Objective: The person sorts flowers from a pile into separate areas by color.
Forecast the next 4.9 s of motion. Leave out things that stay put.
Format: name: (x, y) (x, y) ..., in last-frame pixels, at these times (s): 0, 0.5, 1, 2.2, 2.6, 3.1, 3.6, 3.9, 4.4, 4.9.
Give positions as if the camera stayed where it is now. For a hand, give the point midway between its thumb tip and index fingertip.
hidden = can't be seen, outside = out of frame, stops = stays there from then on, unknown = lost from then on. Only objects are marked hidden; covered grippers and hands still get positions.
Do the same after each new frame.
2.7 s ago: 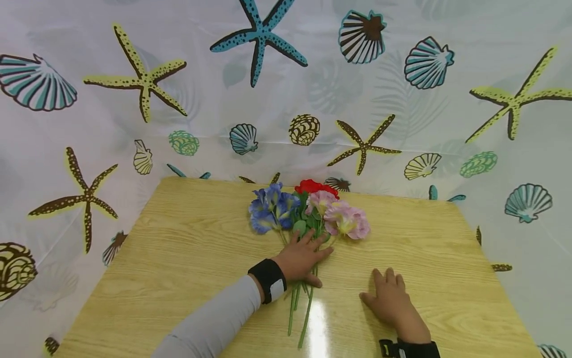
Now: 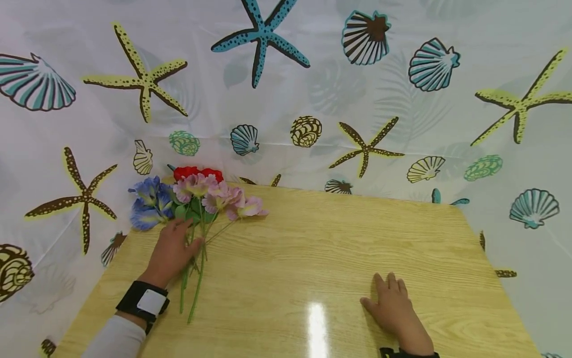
pink flower: (219, 202) (219, 202) (220, 200) (266, 212) (297, 227) (324, 234) (328, 229) (339, 225) (418, 222) (464, 227)
left hand: (204, 228) (203, 247) (204, 245) (269, 269) (295, 283) (315, 293) (317, 283) (305, 275) (284, 270) (234, 256)

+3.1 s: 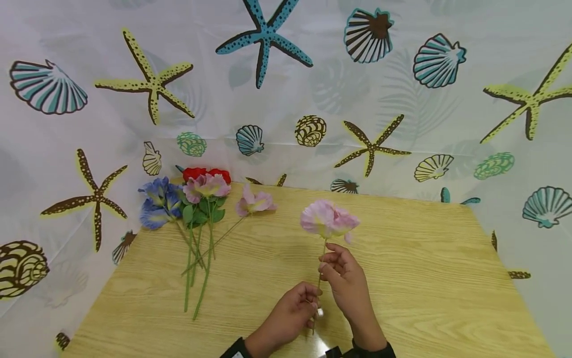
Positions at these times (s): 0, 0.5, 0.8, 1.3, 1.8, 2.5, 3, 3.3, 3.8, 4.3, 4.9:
pink flower: (326, 232) (330, 227) (342, 223) (423, 221) (472, 226) (462, 238) stops
left hand: (319, 293) (321, 282) (309, 274) (289, 269) (239, 255) (213, 246) (203, 241) (202, 241) (198, 238) (196, 235) (195, 232)
right hand: (322, 251) (326, 243) (342, 236) (420, 231) (468, 242) (458, 249) (429, 235) (420, 238) (411, 243) (408, 245) (404, 240)

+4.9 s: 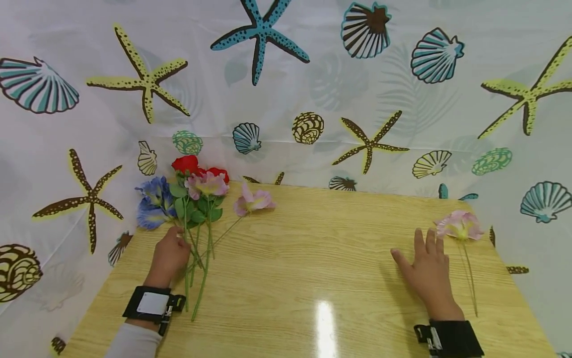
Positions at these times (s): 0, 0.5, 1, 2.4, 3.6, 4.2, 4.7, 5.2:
red rose: (185, 184) (204, 167) (242, 185) (293, 189) (337, 205) (392, 216) (422, 229) (416, 232)
left hand: (193, 232) (210, 219) (244, 228) (300, 238) (261, 239) unknown
right hand: (403, 237) (379, 233) (349, 238) (299, 266) (356, 271) (404, 280) (434, 291) (434, 293)

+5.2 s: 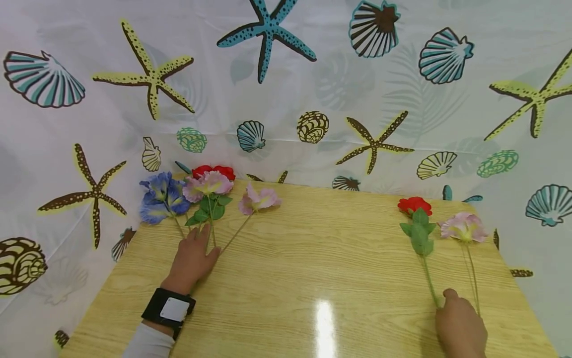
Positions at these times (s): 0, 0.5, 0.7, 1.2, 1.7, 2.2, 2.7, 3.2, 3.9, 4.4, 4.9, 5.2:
blue flower: (162, 189) (162, 189) (163, 188) (164, 188) (156, 179) (183, 174) (254, 190) (287, 206) (326, 223) (334, 220) (364, 211) (376, 212)
left hand: (218, 233) (195, 235) (192, 240) (185, 249) (173, 234) (215, 233) (270, 254) (296, 276) (316, 292) (322, 287) (282, 260) (261, 250)
right hand: (437, 294) (448, 292) (450, 289) (450, 271) (447, 268) (434, 265) (410, 254) (348, 241) (317, 248) (325, 244) (361, 235) (376, 233)

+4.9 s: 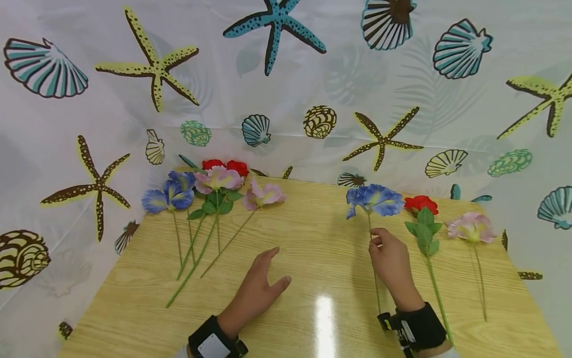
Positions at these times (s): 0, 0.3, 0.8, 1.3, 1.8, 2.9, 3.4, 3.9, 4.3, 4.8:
blue flower: (372, 210) (384, 211) (376, 212) (379, 217) stops
pink flower: (261, 202) (261, 202) (261, 202) (261, 202) (261, 202) (298, 200) (338, 208) (343, 212) (348, 213) (355, 214)
left hand: (287, 258) (265, 247) (259, 250) (251, 251) (236, 252) (280, 269) (312, 290) (319, 297) (313, 279) (282, 252)
right hand: (367, 234) (382, 232) (375, 231) (380, 227) (397, 227) (359, 239) (339, 241) (330, 247) (334, 246) (346, 245)

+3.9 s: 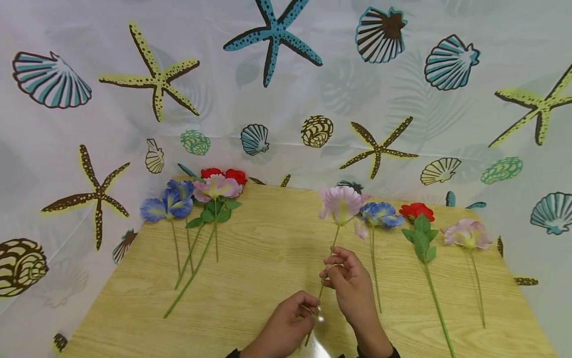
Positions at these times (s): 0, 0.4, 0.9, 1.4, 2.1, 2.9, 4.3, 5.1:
pink flower: (341, 218) (346, 218) (352, 220) (415, 222) (487, 232) (473, 240) (473, 239) (468, 232)
pink flower: (216, 193) (216, 193) (216, 193) (216, 193) (216, 193) (216, 195) (225, 195) (242, 198)
red rose: (235, 179) (235, 179) (235, 179) (235, 179) (235, 179) (235, 179) (238, 181) (258, 189)
left hand: (318, 304) (312, 285) (281, 259) (262, 250) (227, 243) (221, 247) (221, 238) (241, 252)
right hand: (328, 253) (332, 252) (344, 251) (409, 250) (487, 257) (473, 263) (465, 250) (441, 239)

